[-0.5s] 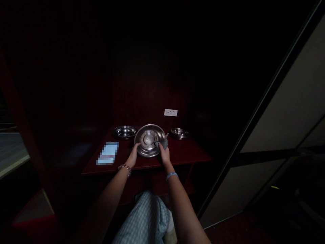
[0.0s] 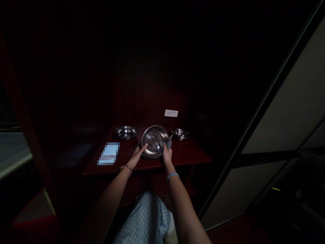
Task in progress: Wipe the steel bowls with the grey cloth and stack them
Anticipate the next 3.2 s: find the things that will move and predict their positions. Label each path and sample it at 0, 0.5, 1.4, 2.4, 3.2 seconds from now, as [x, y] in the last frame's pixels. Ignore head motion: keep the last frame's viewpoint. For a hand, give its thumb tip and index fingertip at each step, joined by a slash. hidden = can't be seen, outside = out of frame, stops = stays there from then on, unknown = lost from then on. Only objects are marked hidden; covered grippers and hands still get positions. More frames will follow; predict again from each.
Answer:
steel bowl: [155, 142] [156, 137] [151, 142] [150, 144] [146, 140]
grey cloth: [168, 144] [166, 145] [165, 145] [165, 143] [183, 121]
left hand: [147, 144]/[147, 141] [151, 148]/[148, 141] [140, 142]/[142, 141] [141, 145]/[142, 143] [134, 141]/[139, 141]
right hand: [163, 143]/[162, 142] [163, 143]/[162, 143] [161, 144]/[159, 145] [162, 142]/[161, 143] [182, 120]/[189, 116]

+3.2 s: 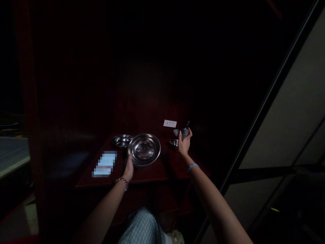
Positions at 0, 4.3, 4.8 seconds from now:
grey cloth: [182, 133] [163, 156] [163, 156]
left hand: [131, 150]/[136, 151] [154, 152]/[155, 153] [158, 156]/[160, 156]

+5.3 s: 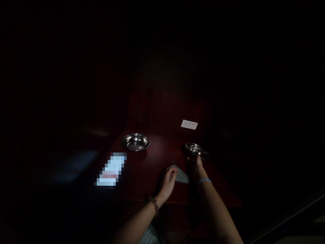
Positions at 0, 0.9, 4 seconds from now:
steel bowl: [136, 142] [138, 143] [153, 139]
left hand: [175, 172]/[178, 174] [147, 170]/[148, 176] [136, 148]/[143, 143]

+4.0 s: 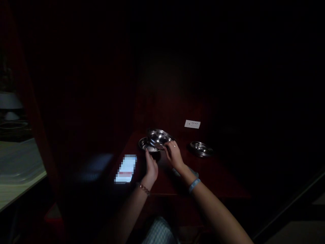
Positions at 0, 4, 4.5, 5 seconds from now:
grey cloth: [177, 174] [173, 167] [164, 180] [186, 180]
steel bowl: [160, 139] [170, 171] stops
left hand: [146, 148]/[151, 143] [157, 157]/[161, 157] unknown
right hand: [164, 146]/[161, 146] [173, 173]/[169, 163] [160, 179]/[156, 171] [179, 194]/[175, 182]

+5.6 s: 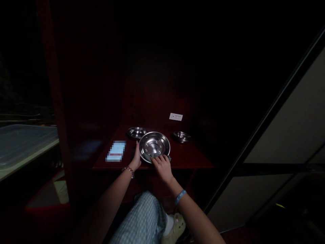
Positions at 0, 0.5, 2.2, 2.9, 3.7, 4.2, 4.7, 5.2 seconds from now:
grey cloth: [158, 157] [163, 154] [164, 149] [164, 150] [168, 150] [170, 149] [165, 148] [166, 149]
steel bowl: [154, 147] [161, 144] [153, 145] [155, 146] [158, 146] [165, 140] [160, 142] [156, 143]
right hand: [154, 161]/[150, 157] [160, 157]/[157, 153] [162, 147]/[162, 149] [160, 150]/[159, 148] [163, 149]/[163, 148] [167, 145]/[167, 145] [163, 146]/[163, 142] [162, 145]/[162, 145]

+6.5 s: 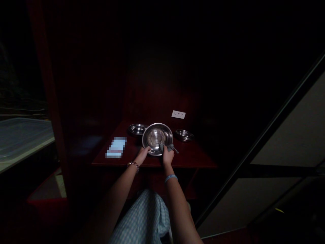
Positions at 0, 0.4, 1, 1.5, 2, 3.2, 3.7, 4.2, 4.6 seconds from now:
left hand: [151, 147]/[152, 146] [153, 145]/[153, 142] stops

